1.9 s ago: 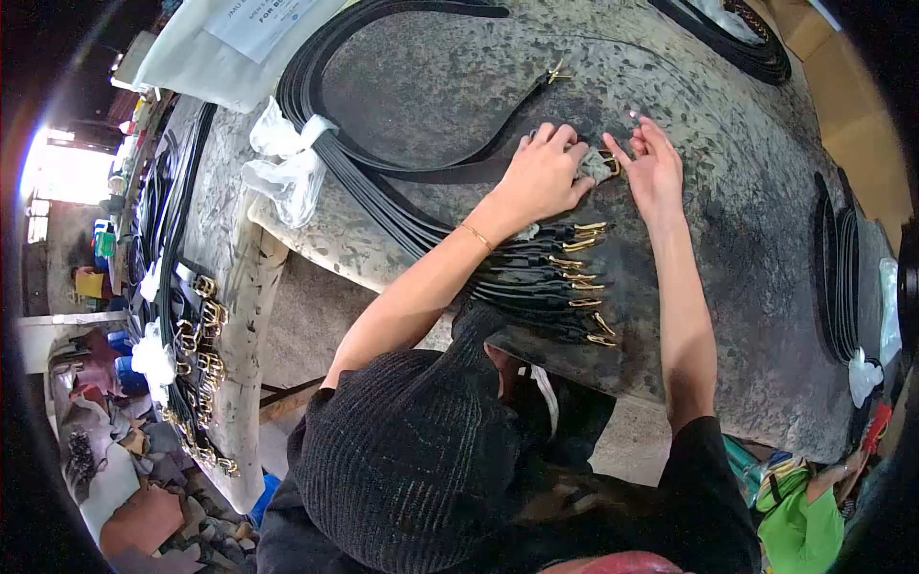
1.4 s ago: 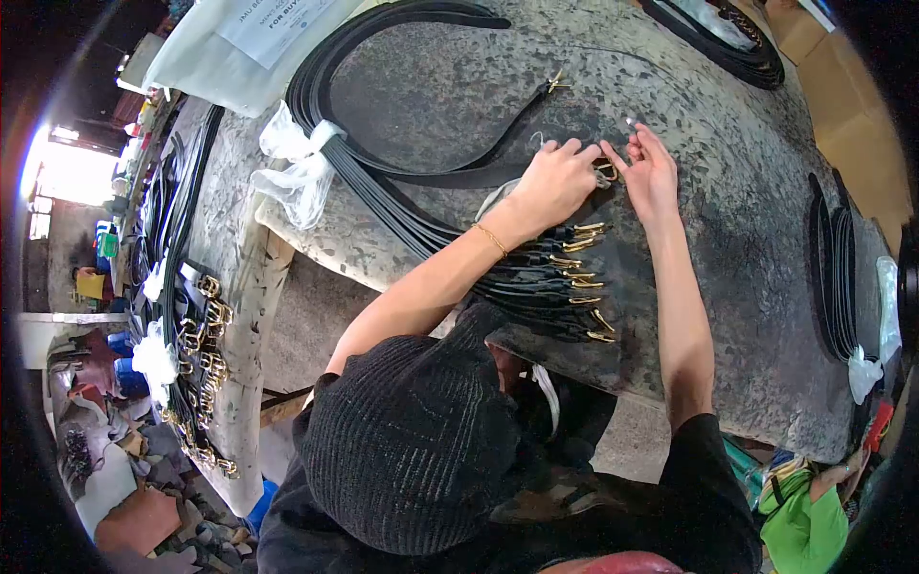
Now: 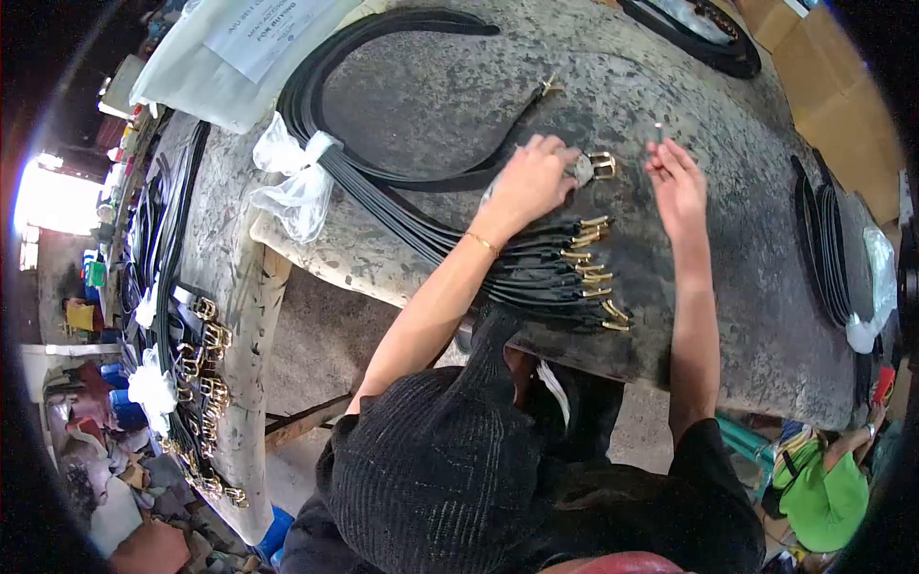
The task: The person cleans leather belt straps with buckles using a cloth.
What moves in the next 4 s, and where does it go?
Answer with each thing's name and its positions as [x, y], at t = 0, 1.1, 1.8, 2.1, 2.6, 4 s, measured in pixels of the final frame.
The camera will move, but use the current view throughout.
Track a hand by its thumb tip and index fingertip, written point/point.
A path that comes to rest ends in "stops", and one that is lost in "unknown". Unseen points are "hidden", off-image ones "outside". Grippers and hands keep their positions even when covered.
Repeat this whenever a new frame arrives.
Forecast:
grey cleaning cloth: [577, 171] [574, 175] [510, 222] [504, 231] [474, 176] [470, 187]
small thin stick tool: [659, 131] [743, 397] [744, 327] [677, 260] [650, 165] [579, 143]
black belt with gold buckle: [452, 184] [427, 211] [419, 198] [428, 192] [511, 226] [511, 226]
black belt with gold buckle: [428, 178] [428, 178] [428, 178] [428, 178] [406, 179] [416, 180]
left hand: [571, 182]/[574, 157] [575, 186]/[563, 159] [547, 166]/[529, 149] [532, 190]/[531, 185] [521, 117]/[505, 114] [558, 143]/[557, 138]
right hand: [662, 150]/[659, 139] [737, 408]/[741, 406] [743, 342]/[747, 338] [689, 274]/[689, 266] [662, 179]/[659, 168] [586, 139]/[588, 139]

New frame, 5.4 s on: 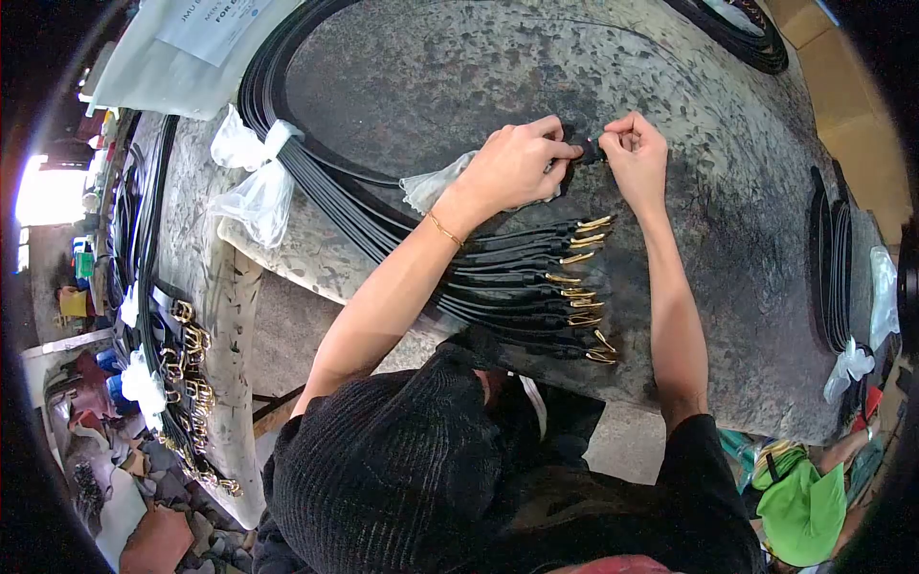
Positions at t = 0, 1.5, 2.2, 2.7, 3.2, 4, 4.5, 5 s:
grey cleaning cloth: [438, 187] [441, 184] [453, 178] [465, 180] [465, 179] [495, 168] [480, 178] [484, 173]
small thin stick tool: [599, 145] [586, 149] [639, 118] [624, 126] [606, 133] [636, 125] [645, 124] [646, 125]
black belt with gold buckle: [385, 181] [382, 188] [390, 188] [397, 188] [401, 187] [405, 187] stops
left hand: [559, 163]/[575, 154] [558, 151]/[556, 145] [580, 158]/[584, 136] [584, 142]/[584, 137] [577, 142]/[578, 137] [563, 137]/[566, 109] [591, 174]/[589, 139] [589, 179]/[597, 150]
right hand: [605, 133]/[609, 136] [595, 141]/[599, 143] [652, 119]/[652, 119] [641, 121]/[643, 123] [609, 133]/[621, 143] [646, 121]/[652, 129] [657, 120]/[658, 130] [658, 122]/[663, 134]

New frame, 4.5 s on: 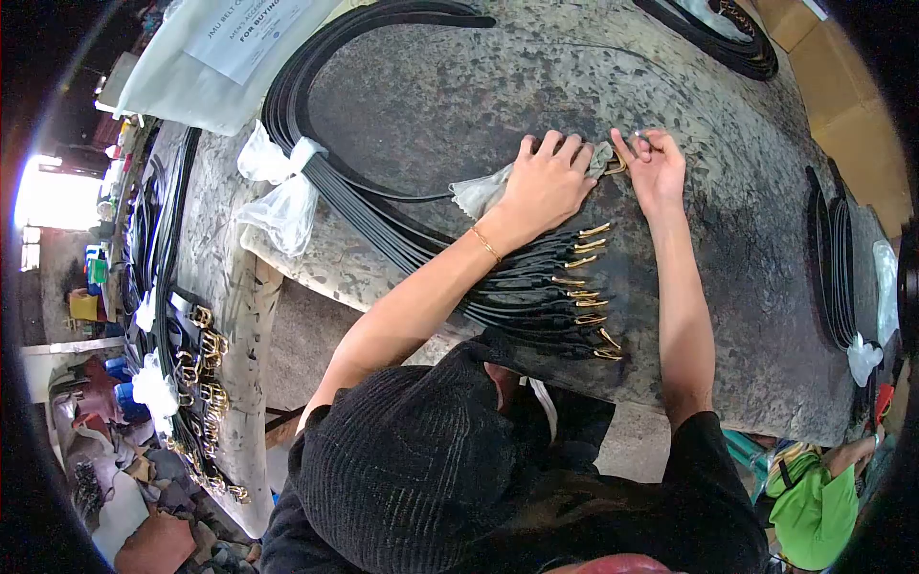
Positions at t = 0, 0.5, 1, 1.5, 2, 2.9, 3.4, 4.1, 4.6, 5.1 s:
grey cleaning cloth: [491, 191] [495, 186] [468, 191] [474, 189] [475, 190] [467, 192] [467, 192] [464, 194] [456, 194] [456, 193]
small thin stick tool: [639, 136] [640, 137] [639, 136] [638, 133] [636, 132] [637, 133] [638, 132] [615, 143] [585, 168] [584, 167]
black belt with gold buckle: [424, 198] [425, 198] [403, 198] [408, 199] [406, 198] stops
left hand: [591, 184]/[588, 152] [590, 189]/[596, 162] [567, 183]/[544, 171] [570, 191]/[564, 181] [563, 180]/[574, 164] [563, 193]/[574, 175] [563, 192]/[576, 177] [557, 178]/[561, 166] [555, 178]/[552, 163] [553, 178]/[554, 158]
right hand: [650, 132]/[651, 140] [650, 134]/[656, 144] [652, 136]/[653, 142] [649, 134]/[651, 142] [650, 133]/[651, 140] [649, 132]/[652, 141] [648, 133]/[650, 138] [631, 138]/[631, 137] [591, 162]/[595, 161] [591, 165]/[595, 162]

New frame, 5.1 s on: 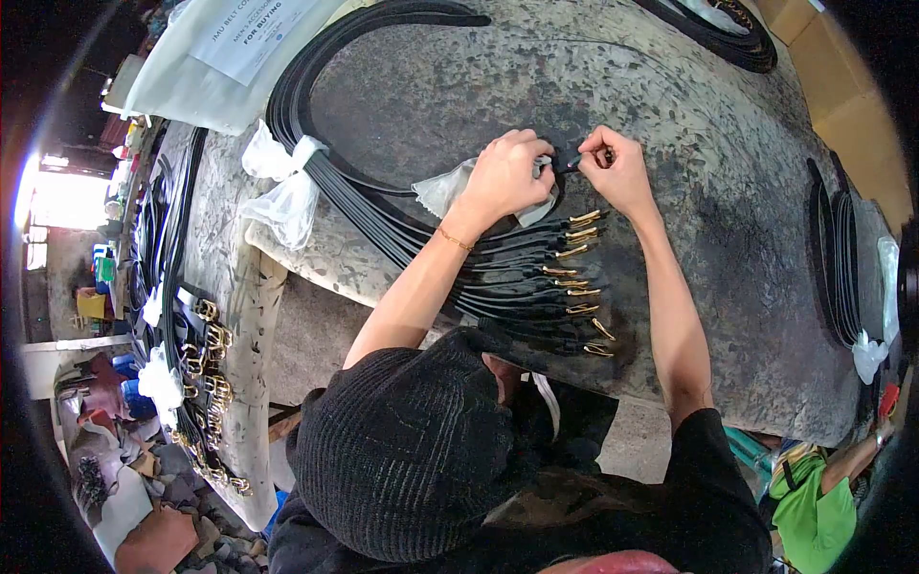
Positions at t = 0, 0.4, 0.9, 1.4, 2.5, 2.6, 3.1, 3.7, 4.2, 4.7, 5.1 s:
small thin stick tool: [576, 159] [600, 135] [612, 133] stops
left hand: [545, 170]/[545, 151] [540, 154]/[537, 136] [560, 188]/[566, 175] [559, 188]/[567, 178] [576, 186]/[581, 149] [575, 186]/[580, 149] [576, 185]/[580, 150] [568, 181]/[568, 171] [568, 184]/[568, 173] [570, 183]/[568, 171] [565, 181]/[564, 164]
right hand: [583, 156]/[587, 153] [611, 132]/[609, 132] [623, 129]/[623, 129] [623, 128]/[624, 131] [630, 124]/[628, 129] [629, 124]/[628, 129] [628, 124]/[625, 126] stops

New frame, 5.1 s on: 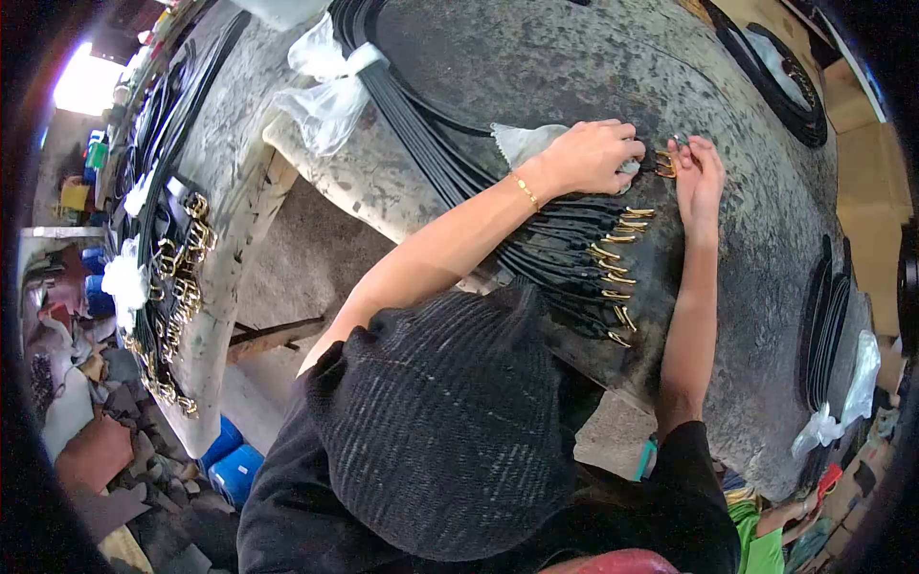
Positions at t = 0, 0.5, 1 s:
small thin stick tool: [679, 141] [718, 191] [710, 408]
right hand: [695, 145]/[690, 140] [723, 210]/[721, 196] [701, 420]/[708, 418]

